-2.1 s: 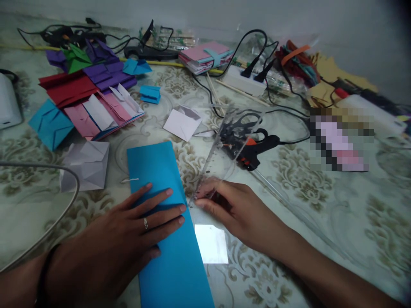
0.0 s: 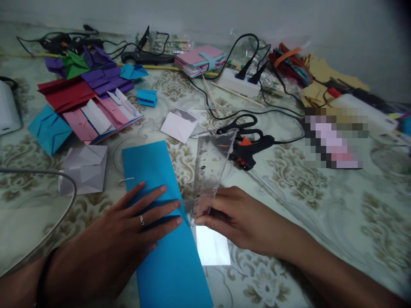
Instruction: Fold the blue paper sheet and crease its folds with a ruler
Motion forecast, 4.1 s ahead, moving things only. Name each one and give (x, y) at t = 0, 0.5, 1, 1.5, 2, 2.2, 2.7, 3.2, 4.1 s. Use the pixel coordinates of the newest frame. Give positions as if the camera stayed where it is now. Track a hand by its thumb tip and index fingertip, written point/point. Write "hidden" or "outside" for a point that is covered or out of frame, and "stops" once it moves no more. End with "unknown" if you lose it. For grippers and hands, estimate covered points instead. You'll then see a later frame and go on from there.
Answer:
long folded blue paper sheet: (163, 222) (160, 217) (156, 213) (150, 203) (150, 203) (150, 203) (150, 203) (154, 210) (160, 225)
clear plastic ruler: (209, 178) (208, 179) (205, 183) (201, 187) (198, 193) (195, 198) (188, 210) (202, 176) (210, 175)
left hand: (148, 238)/(184, 225) (141, 231)/(179, 219) (150, 229)/(175, 207) (150, 218)/(169, 197) (146, 217)/(169, 196) (145, 217)/(168, 195) (146, 217)/(166, 197) (152, 231)/(176, 207) (148, 256)/(182, 245)
right hand: (194, 219)/(199, 223) (194, 219)/(198, 222) (194, 225)/(199, 227) (195, 228)/(200, 232) (197, 235)/(204, 240) (197, 237)/(204, 241) (198, 251)/(204, 254) (193, 223)/(194, 223) (189, 219)/(203, 227)

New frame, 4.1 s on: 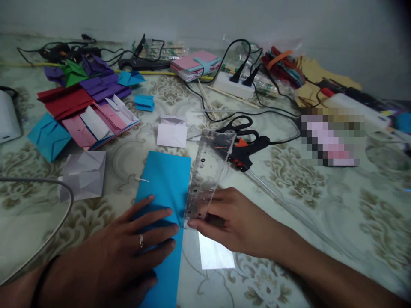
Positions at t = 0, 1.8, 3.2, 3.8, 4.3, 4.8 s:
long folded blue paper sheet: (159, 229) hidden (136, 221) stops
clear plastic ruler: (207, 177) (225, 166) (240, 148) (244, 146) (237, 157) (240, 151)
right hand: (188, 222)/(201, 230) (189, 206)/(202, 215) (202, 180)/(222, 198) (205, 176)/(222, 195) (197, 189)/(209, 204) (200, 182)/(211, 199)

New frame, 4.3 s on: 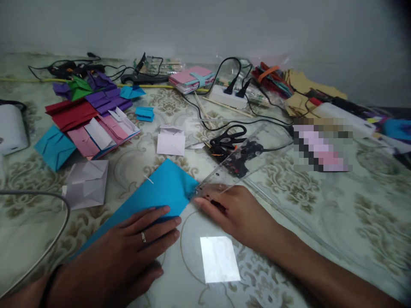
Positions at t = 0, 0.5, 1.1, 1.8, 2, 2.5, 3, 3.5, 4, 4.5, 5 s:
long folded blue paper sheet: (137, 228) (137, 228) (137, 228) (137, 228) (137, 228) (137, 228) (132, 229) (130, 232) stops
clear plastic ruler: (232, 164) (235, 159) (225, 175) (241, 157) (246, 156) (238, 155) (236, 155) (233, 153) (237, 154) (247, 238) (231, 238)
left hand: (152, 257)/(180, 238) (152, 259)/(182, 238) (153, 256)/(182, 238) (153, 257)/(182, 238) (153, 259)/(182, 238) (151, 256)/(183, 237) (153, 252)/(179, 236) (151, 249)/(177, 237) (148, 248)/(177, 237) (156, 250)/(176, 240) (162, 255)/(176, 240)
right hand: (196, 196)/(208, 211) (199, 189)/(210, 205) (195, 199)/(204, 212) (207, 182)/(216, 199) (207, 182)/(215, 199) (204, 177)/(212, 193) (203, 180)/(202, 188) (202, 179)/(202, 185) (204, 179)/(200, 181) (203, 187)/(196, 189) (197, 185)/(190, 186)

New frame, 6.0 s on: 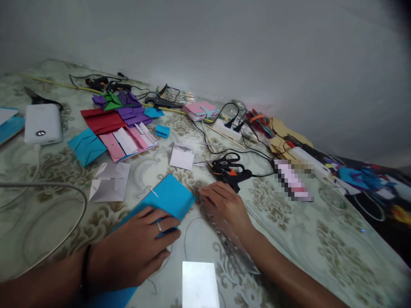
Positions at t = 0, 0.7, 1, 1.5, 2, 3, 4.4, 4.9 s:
long folded blue paper sheet: (145, 233) (145, 233) (145, 233) (145, 233) (145, 233) (145, 233) (153, 228) (153, 228)
clear plastic ruler: (228, 233) (226, 215) (256, 199) (267, 176) (282, 167) (230, 175) (232, 182) (237, 179)
left hand: (170, 249)/(184, 237) (169, 248)/(184, 238) (167, 246)/(184, 238) (163, 240)/(185, 235) (161, 243)/(183, 236) (154, 236)/(182, 229) (148, 239)/(184, 235) (158, 231)/(180, 215)
right hand: (204, 195)/(197, 197) (202, 188)/(195, 191) (214, 182)/(208, 183) (219, 182)/(213, 177) (218, 182)/(223, 185) (207, 197)/(202, 199) (200, 205)/(204, 215) (204, 200)/(210, 213)

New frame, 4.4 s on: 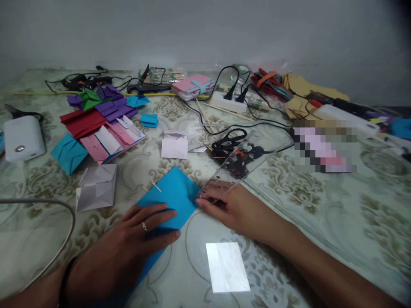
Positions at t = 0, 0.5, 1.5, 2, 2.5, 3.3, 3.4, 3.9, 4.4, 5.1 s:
clear plastic ruler: (232, 167) (238, 162) (227, 183) (231, 180) (240, 162) (254, 148) (245, 152) (209, 146) stops
left hand: (141, 245)/(180, 237) (152, 235)/(174, 214) (146, 235)/(181, 229) stops
right hand: (196, 199)/(203, 210) (200, 193)/(211, 207) (191, 210)/(203, 221) (195, 202)/(204, 213) (202, 190)/(198, 187) (213, 175)/(209, 181) (214, 172)/(210, 183) (214, 184)/(211, 185) (214, 184)/(212, 185) (220, 192)/(217, 191)

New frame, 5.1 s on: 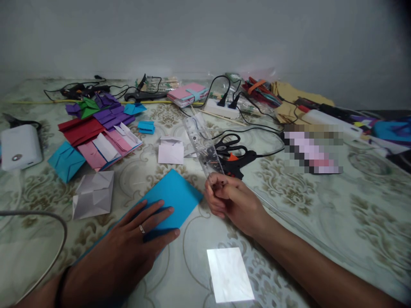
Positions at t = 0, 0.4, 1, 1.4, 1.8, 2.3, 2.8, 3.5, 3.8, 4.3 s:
clear plastic ruler: (204, 150) (203, 154) (219, 149) (211, 152) (219, 149) (224, 145) (228, 142) (229, 141) (226, 142) (225, 144)
right hand: (215, 197)/(212, 195) (218, 197)/(217, 197) (218, 187)/(218, 188) (209, 191)/(206, 193) (216, 193)/(213, 192) (215, 189)/(216, 189) (214, 185)/(215, 186) (217, 189)/(217, 186) (214, 187)/(215, 187) (218, 195)/(215, 192)

